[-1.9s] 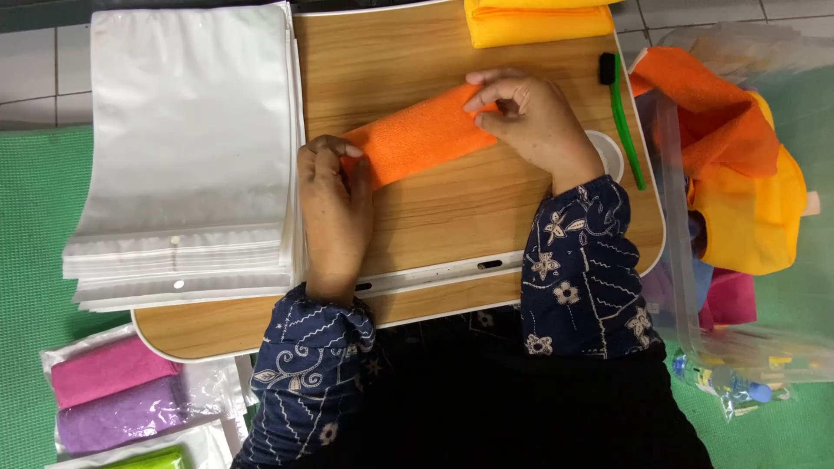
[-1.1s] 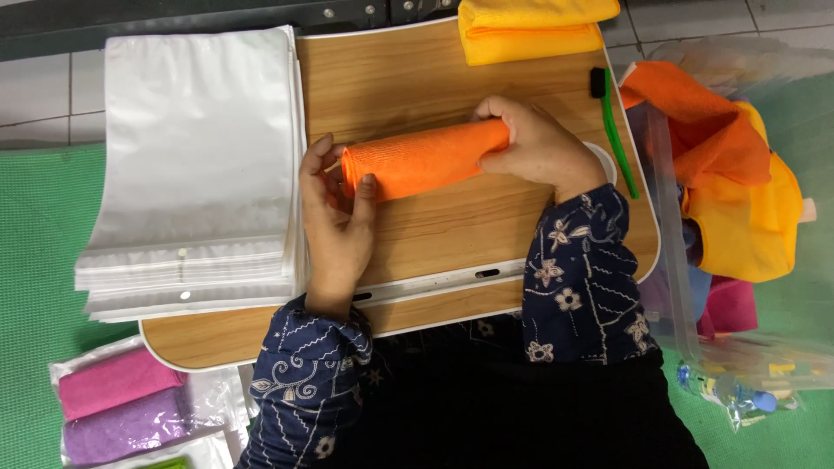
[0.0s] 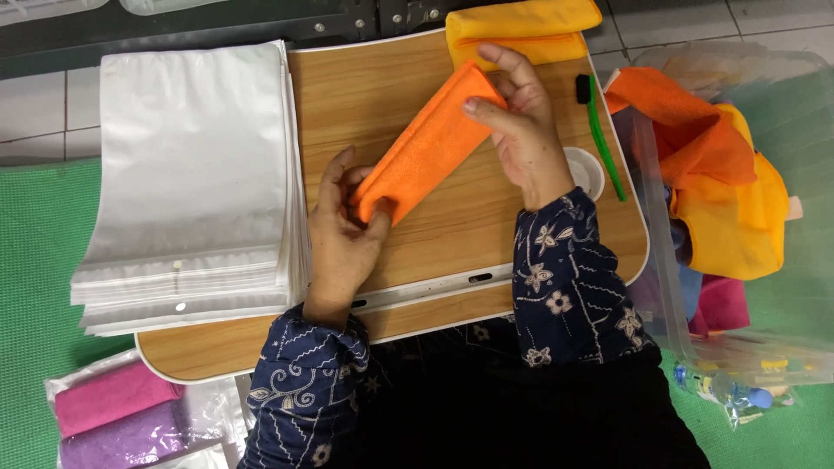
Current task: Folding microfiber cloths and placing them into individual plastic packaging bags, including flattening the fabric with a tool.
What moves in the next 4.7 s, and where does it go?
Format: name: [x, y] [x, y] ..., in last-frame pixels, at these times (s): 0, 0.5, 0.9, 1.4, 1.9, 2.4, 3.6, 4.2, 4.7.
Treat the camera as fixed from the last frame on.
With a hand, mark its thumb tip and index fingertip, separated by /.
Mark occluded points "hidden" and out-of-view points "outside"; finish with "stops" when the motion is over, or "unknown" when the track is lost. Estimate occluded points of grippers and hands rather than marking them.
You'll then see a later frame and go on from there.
folded orange microfiber cloth: [427, 143] [444, 137] [521, 84] [530, 75] [534, 73] [515, 80] [531, 83] stops
green brush with black bristles: [601, 135] [601, 135] [601, 135] [601, 135] [619, 56] [530, 34] [553, 84] stops
left hand: [385, 204]/[353, 150] [391, 179]/[358, 141] [452, 91]/[447, 47] [471, 72]/[473, 22] [472, 75]/[469, 43] [476, 79]/[473, 46] [167, 291]/[154, 255] [178, 275]/[180, 258] [169, 247]/[176, 227]
right hand: [464, 103]/[480, 49] [492, 78]/[495, 76] [596, 54]/[604, 49] [606, 63]/[618, 36] [613, 103]/[625, 65] [535, 66]/[524, 41] [379, 191]/[368, 191] [320, 250]/[307, 238] [314, 238]/[295, 208]

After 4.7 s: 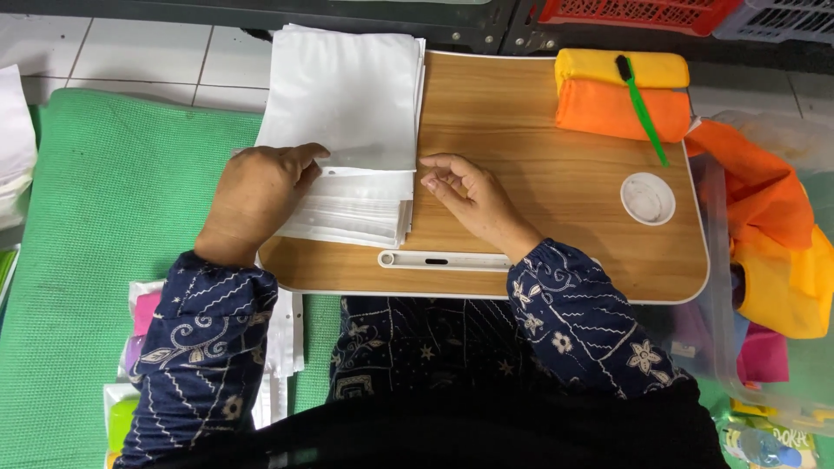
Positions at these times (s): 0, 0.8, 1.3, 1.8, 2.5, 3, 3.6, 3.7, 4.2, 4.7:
white and clear plastic bag: [343, 100] [382, 78] [425, 106] [425, 101] [432, 103] [433, 101] [437, 100] stops
left hand: [310, 171]/[319, 157] [361, 109]/[372, 94] [493, 163]/[494, 155] [495, 161]/[488, 154] [495, 166]/[486, 157] [492, 165]/[499, 162] [483, 166]/[480, 161] stops
right hand: [428, 187]/[420, 160] [442, 157]/[437, 144] [501, 150]/[505, 139] [506, 145]/[503, 135] [506, 150]/[510, 142] [506, 152]/[528, 138] [507, 168]/[499, 165] [505, 171]/[499, 170] [499, 170]/[497, 176] [500, 171]/[500, 181]

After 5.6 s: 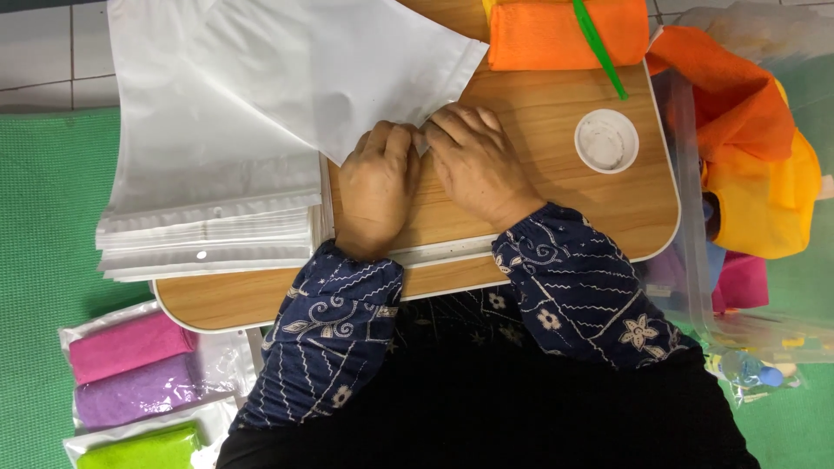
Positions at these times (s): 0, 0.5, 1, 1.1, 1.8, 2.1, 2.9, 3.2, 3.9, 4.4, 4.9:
folded orange microfiber cloth: [566, 35] [566, 35] [566, 35] [566, 35] [566, 35] [566, 35] [566, 35] [566, 35] [566, 35] [566, 35] [575, 61]
green brush with black bristles: [594, 36] [594, 36] [594, 36] [594, 36] [594, 36] [594, 36] [594, 36] [594, 36] [591, 54] [610, 64] [695, 36]
white and clear plastic bag: [336, 65] [339, 66] [342, 65] [343, 67] [346, 62] [350, 60] [360, 64] [368, 65] [353, 66] [336, 74] [336, 74]
left hand: [407, 143]/[408, 145] [416, 143]/[413, 148] [422, 143]/[417, 140] [421, 142]/[420, 140] [409, 142]/[410, 142] [414, 144]/[413, 156] [429, 145]/[424, 154] [415, 149]/[418, 153] [426, 159]/[421, 148] [448, 149]/[443, 127] [531, 95]/[528, 64]
right hand: [433, 143]/[427, 136] [438, 150]/[438, 144] [439, 151]/[433, 120] [440, 150]/[435, 92] [431, 167]/[403, 146] [428, 172]/[413, 161] [414, 185]/[408, 147] [493, 109]/[480, 89] [608, 90]/[595, 59] [618, 86]/[609, 64] [674, 83]/[674, 60]

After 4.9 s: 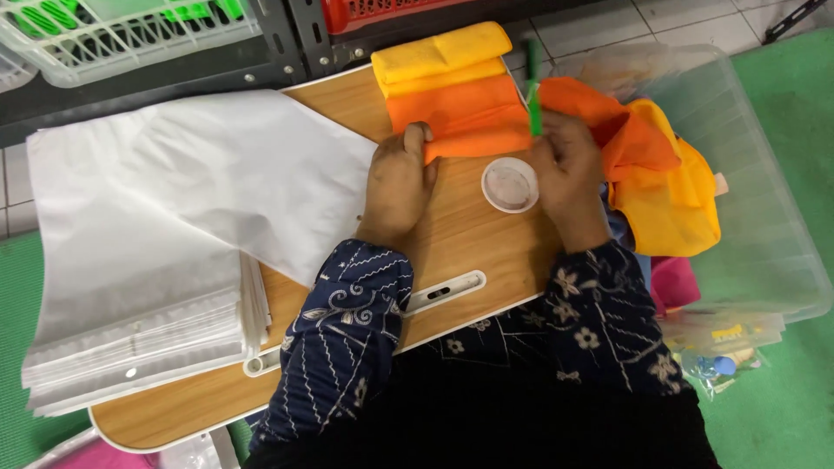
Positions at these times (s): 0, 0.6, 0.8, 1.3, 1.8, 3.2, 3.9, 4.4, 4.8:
folded orange microfiber cloth: [467, 125] [453, 146] [450, 146] [447, 120] [424, 142] [443, 146] [437, 157] [425, 199] [427, 213]
green brush with black bristles: [534, 107] [526, 185] stops
white and clear plastic bag: [258, 176] [258, 176] [258, 176] [258, 176] [258, 176] [258, 176] [258, 176] [245, 189] [244, 192]
left hand: [435, 160]/[425, 137] [410, 179]/[409, 153] [407, 176]/[402, 151] [413, 186]/[404, 166] [422, 199]/[399, 169] [421, 203]/[433, 174] [344, 255]/[345, 216] [329, 262]/[327, 253] [342, 249]/[332, 244]
right hand: [541, 137]/[534, 120] [525, 202]/[528, 184] [497, 184]/[502, 158] [449, 110]/[475, 70] [425, 118]/[452, 38] [458, 92]/[471, 55] [428, 125]/[429, 110] [404, 183]/[401, 147] [411, 184]/[402, 171]

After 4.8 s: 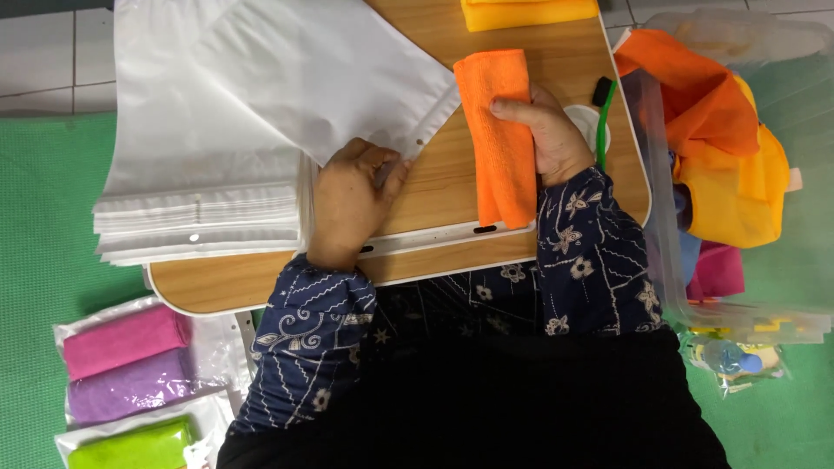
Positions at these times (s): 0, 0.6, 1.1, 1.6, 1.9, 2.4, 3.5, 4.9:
folded orange microfiber cloth: [499, 139] [497, 138] [491, 152] [465, 175] [461, 177] [458, 176] [448, 185] [419, 161]
white and clear plastic bag: [331, 76] [330, 77] [334, 76] [336, 72] [329, 71] [323, 69] [355, 64] [393, 93]
left hand: [407, 161]/[396, 157] [384, 159]/[387, 146] [383, 168]/[389, 154] [395, 156]/[395, 131] [381, 162]/[391, 118] [388, 149]/[386, 111] [402, 175]/[424, 126] [432, 209]/[466, 157]
right hand: [491, 103]/[483, 91] [489, 107]/[484, 90] [486, 124]/[482, 108] [449, 153]/[452, 106] [440, 157]/[453, 115] [443, 150]/[454, 112] [436, 141]/[434, 120] [460, 254]/[438, 198]

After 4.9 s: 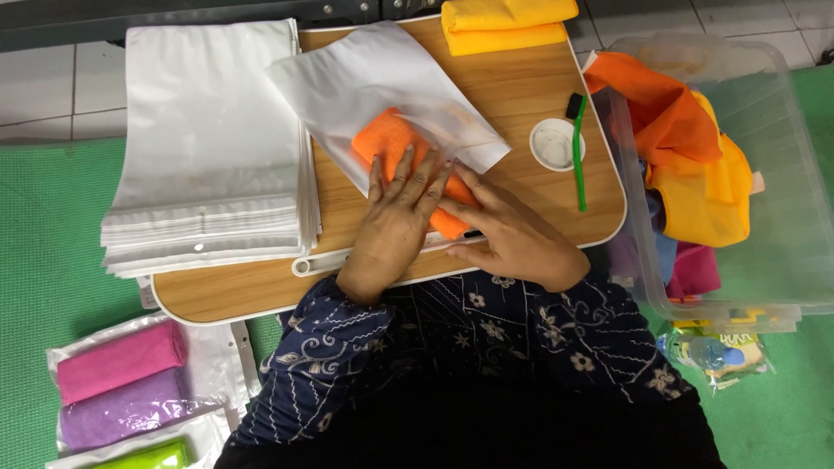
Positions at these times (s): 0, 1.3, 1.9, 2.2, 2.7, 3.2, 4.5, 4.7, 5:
folded orange microfiber cloth: [410, 167] [337, 112] [336, 88] stops
white and clear plastic bag: [384, 107] [383, 105] [378, 110] [381, 111] [378, 105] [366, 53] stops
folded yellow microfiber cloth: [507, 25] [507, 25] [507, 25] [502, 7] [505, 13] [500, 15] [414, 108] [408, 109] [487, 96]
left hand: [424, 214]/[453, 163] [422, 216]/[451, 161] [406, 218]/[445, 186] [409, 225]/[438, 201] [434, 223]/[435, 188] [404, 121]/[398, 88] [391, 111]/[365, 77] [387, 107]/[361, 78] [432, 169]/[421, 131]
right hand: [451, 252]/[429, 201] [370, 181]/[357, 175] [474, 214]/[466, 218] [468, 71]/[464, 25] [471, 55]/[467, 41] [522, 42]/[510, 42] [421, 106]/[434, 95] [418, 123]/[444, 99] [503, 70]/[497, 63]

